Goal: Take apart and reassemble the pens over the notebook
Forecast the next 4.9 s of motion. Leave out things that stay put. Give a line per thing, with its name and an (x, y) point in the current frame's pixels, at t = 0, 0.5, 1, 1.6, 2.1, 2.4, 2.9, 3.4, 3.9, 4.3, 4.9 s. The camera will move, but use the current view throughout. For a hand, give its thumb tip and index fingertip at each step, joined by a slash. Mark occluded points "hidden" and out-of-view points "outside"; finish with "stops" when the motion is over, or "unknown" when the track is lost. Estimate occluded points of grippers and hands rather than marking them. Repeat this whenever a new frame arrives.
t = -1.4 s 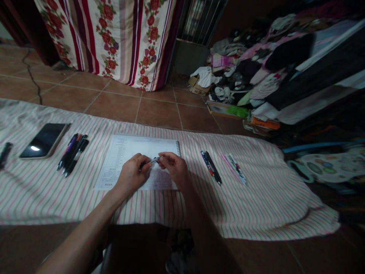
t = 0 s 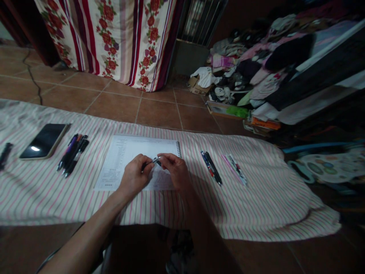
black pen barrel: (148, 164) (149, 165) (148, 165) (143, 161) (142, 162) (151, 159) (183, 152) (177, 153) (177, 151) (173, 151) (158, 157)
left hand: (151, 164)/(151, 167) (152, 164)/(152, 167) (152, 164)/(152, 167) (144, 153)/(147, 153) (136, 153)/(138, 150) (143, 155)/(145, 156) (158, 173)/(164, 173) (160, 176)/(164, 176) (160, 173)/(164, 171) (158, 170)/(161, 170) (153, 152)/(156, 156)
right hand: (160, 158)/(157, 157) (160, 156)/(157, 156) (160, 156)/(157, 156) (157, 162)/(158, 154) (140, 173)/(139, 162) (148, 162)/(147, 157) (176, 143)/(177, 146) (169, 145)/(165, 147) (173, 144)/(170, 146) (167, 147)/(168, 147) (154, 156)/(154, 151)

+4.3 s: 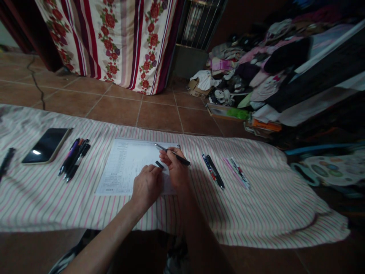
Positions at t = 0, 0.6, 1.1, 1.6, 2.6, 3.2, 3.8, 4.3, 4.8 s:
black pen barrel: (174, 155) (159, 161) (146, 160) (149, 168) (152, 168) stops
left hand: (159, 174)/(163, 174) (154, 156)/(157, 160) (149, 165)/(151, 163) (151, 167)/(153, 175) (154, 167)/(155, 174) (155, 168)/(157, 175) stops
right hand: (168, 150)/(169, 150) (155, 160)/(156, 155) (156, 156)/(153, 156) (157, 157)/(156, 160) (160, 159)/(160, 159) (160, 160)/(159, 161) (164, 158)/(159, 157) (162, 159)/(158, 160) (162, 160)/(160, 162)

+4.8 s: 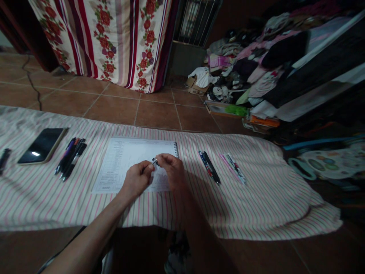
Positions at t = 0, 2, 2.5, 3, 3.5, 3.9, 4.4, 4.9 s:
black pen barrel: (150, 165) (149, 167) (144, 164) (143, 164) (141, 165) (140, 164) (146, 165) (148, 165)
black pen grip sleeve: hidden (155, 161) (155, 161) (155, 161) (155, 161) (155, 153) (163, 152) (161, 153)
small silver pen tip cone: hidden (159, 155) (167, 155) (163, 156) hidden hidden hidden hidden
left hand: (152, 166)/(154, 173) (151, 168)/(152, 174) (146, 165)/(146, 170) (145, 165)/(146, 170) (143, 165)/(144, 172) (141, 164)/(143, 170) (148, 166)/(148, 172) (150, 166)/(150, 174)
right hand: (158, 157)/(156, 159) (164, 152)/(161, 152) (165, 157)/(164, 157) (165, 158)/(163, 155) (156, 161)/(155, 161) (159, 155)/(158, 151) (167, 150)/(166, 149) (164, 152)/(164, 150)

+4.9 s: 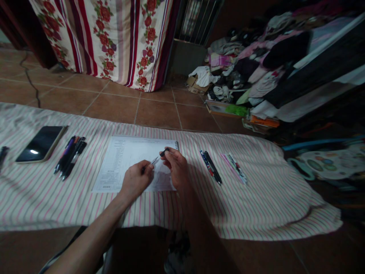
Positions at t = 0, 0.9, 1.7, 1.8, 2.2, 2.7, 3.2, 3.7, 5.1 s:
black pen grip sleeve: (163, 153) (157, 157) (157, 156) (157, 157) (159, 156) stops
left hand: (151, 166)/(151, 173) (153, 168)/(155, 169) (154, 165)/(154, 168) (155, 168)/(156, 170) (152, 168)/(157, 169) (155, 169)/(158, 172) (157, 169)/(157, 173) stops
right hand: (165, 151)/(165, 149) (159, 156)/(159, 152) (157, 157)/(157, 154) (157, 157)/(155, 154) (156, 157)/(157, 161) (156, 155)/(154, 158) (156, 157)/(157, 162) (157, 158)/(156, 159) (160, 156)/(158, 157)

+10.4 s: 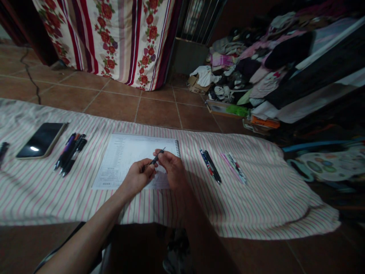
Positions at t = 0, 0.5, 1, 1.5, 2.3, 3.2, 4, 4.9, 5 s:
right hand: (159, 155)/(156, 153) (161, 153)/(156, 152) (158, 155)/(155, 153) (160, 153)/(156, 152) (157, 155)/(157, 155) (160, 153)/(158, 154) (160, 154)/(157, 152) (175, 150)/(174, 146) (177, 151)/(177, 147)

